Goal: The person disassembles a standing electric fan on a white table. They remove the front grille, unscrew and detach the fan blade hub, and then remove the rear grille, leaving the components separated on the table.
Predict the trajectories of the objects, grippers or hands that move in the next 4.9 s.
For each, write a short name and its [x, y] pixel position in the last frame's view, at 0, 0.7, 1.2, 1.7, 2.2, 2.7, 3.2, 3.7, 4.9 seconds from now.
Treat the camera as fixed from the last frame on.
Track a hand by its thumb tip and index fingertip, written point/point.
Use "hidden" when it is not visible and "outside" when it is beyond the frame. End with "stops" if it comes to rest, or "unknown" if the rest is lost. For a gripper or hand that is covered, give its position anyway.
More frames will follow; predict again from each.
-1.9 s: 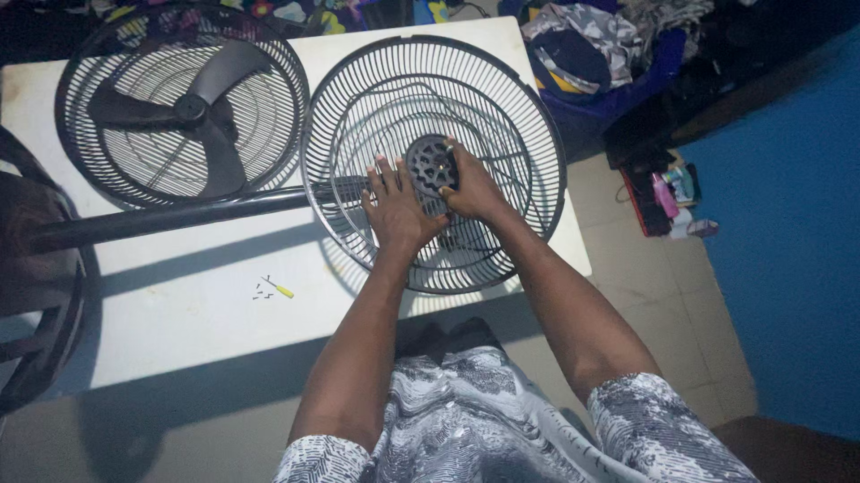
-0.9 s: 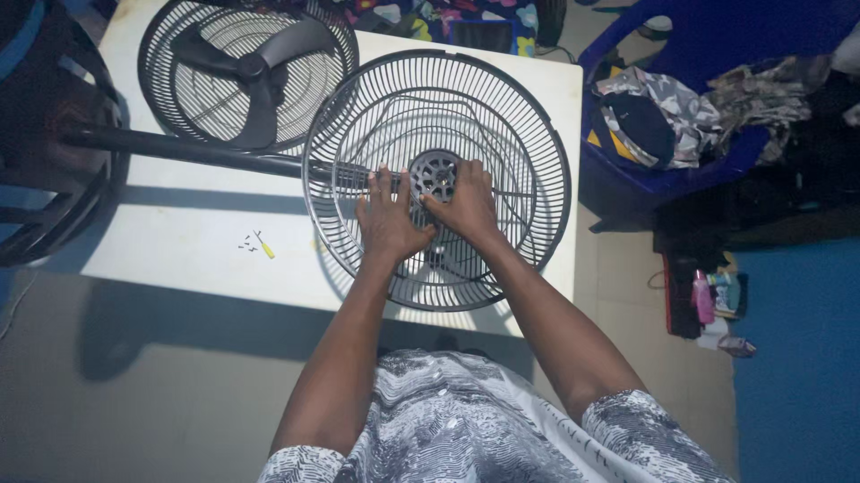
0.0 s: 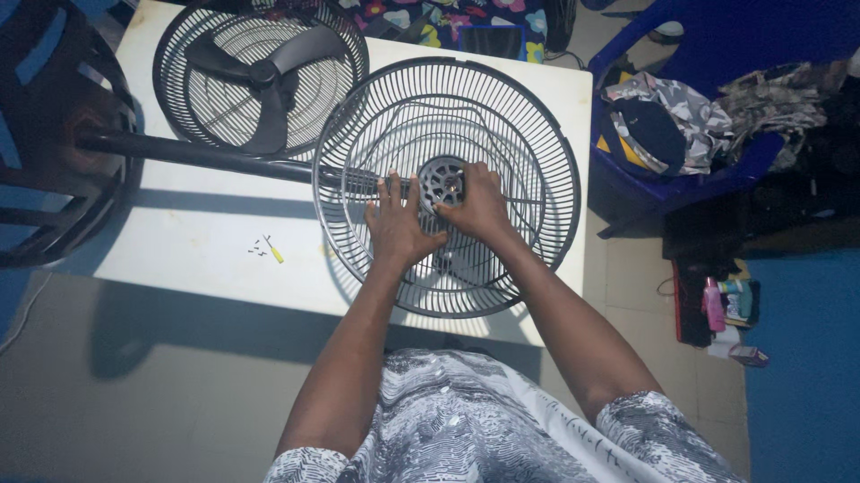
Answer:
left hand: [444, 240]/[412, 176] [444, 240]/[411, 175] [445, 244]/[411, 178] [445, 242]/[409, 176] [438, 233]/[412, 176] [436, 220]/[415, 174] [427, 221]/[418, 194] [430, 218]/[427, 163] [435, 217]/[419, 158]
right hand: [441, 211]/[463, 171] [430, 203]/[466, 165] [445, 218]/[456, 159] [444, 216]/[465, 166] [458, 215]/[479, 178] [468, 204]/[476, 185] [472, 196]/[478, 186] [444, 215]/[475, 189] [439, 215]/[470, 180]

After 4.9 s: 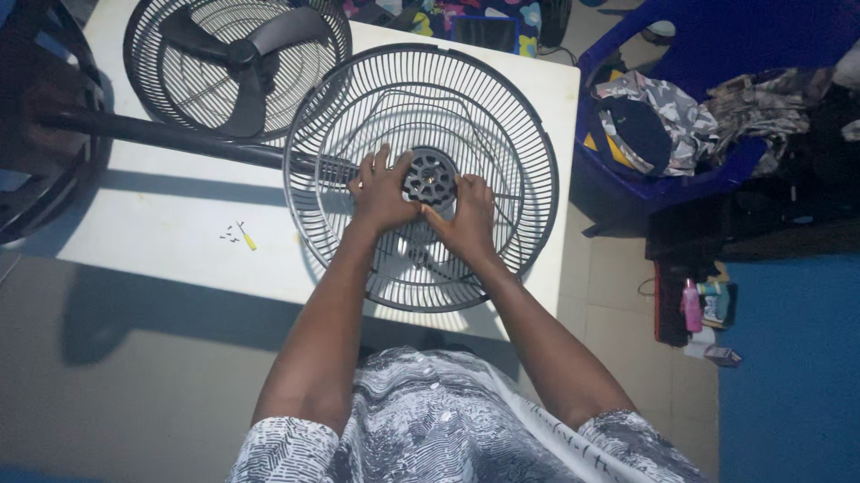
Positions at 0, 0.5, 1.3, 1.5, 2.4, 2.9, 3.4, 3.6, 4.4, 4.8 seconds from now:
round black perforated locking nut: [427, 177] [423, 182] [423, 182] [423, 185] [414, 181] [419, 182] [413, 179] [415, 178] [412, 171] [411, 168]
left hand: [422, 213]/[408, 153] [418, 232]/[398, 183] [418, 218]/[401, 165] [415, 219]/[399, 171] [409, 209]/[391, 162] [413, 234]/[399, 200] [400, 210]/[387, 157] [405, 210]/[393, 159] [398, 200]/[381, 161] [404, 200]/[389, 147]
right hand: [426, 211]/[459, 178] [449, 199]/[449, 165] [422, 216]/[453, 177] [427, 216]/[451, 173] [414, 214]/[445, 179] [447, 197]/[449, 169] [421, 210]/[442, 175] [420, 208]/[445, 173] [436, 195]/[445, 164] [411, 202]/[439, 168]

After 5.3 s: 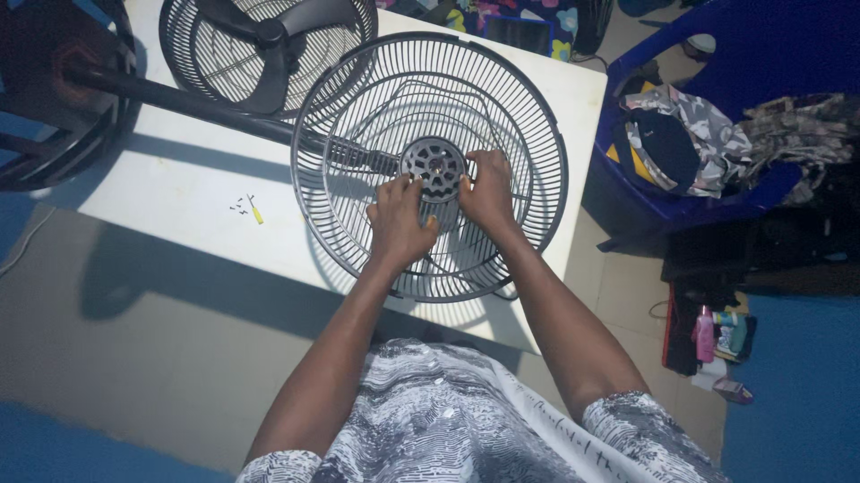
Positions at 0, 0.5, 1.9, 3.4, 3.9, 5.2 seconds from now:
left hand: [434, 224]/[417, 181] [430, 201]/[411, 154] [432, 229]/[425, 194] [428, 199]/[406, 156] [440, 226]/[431, 197] [416, 211]/[388, 163]
right hand: [464, 178]/[469, 156] [433, 197]/[457, 163] [460, 186]/[472, 159] [431, 197]/[460, 163] [463, 177]/[474, 156] [422, 189]/[448, 137]

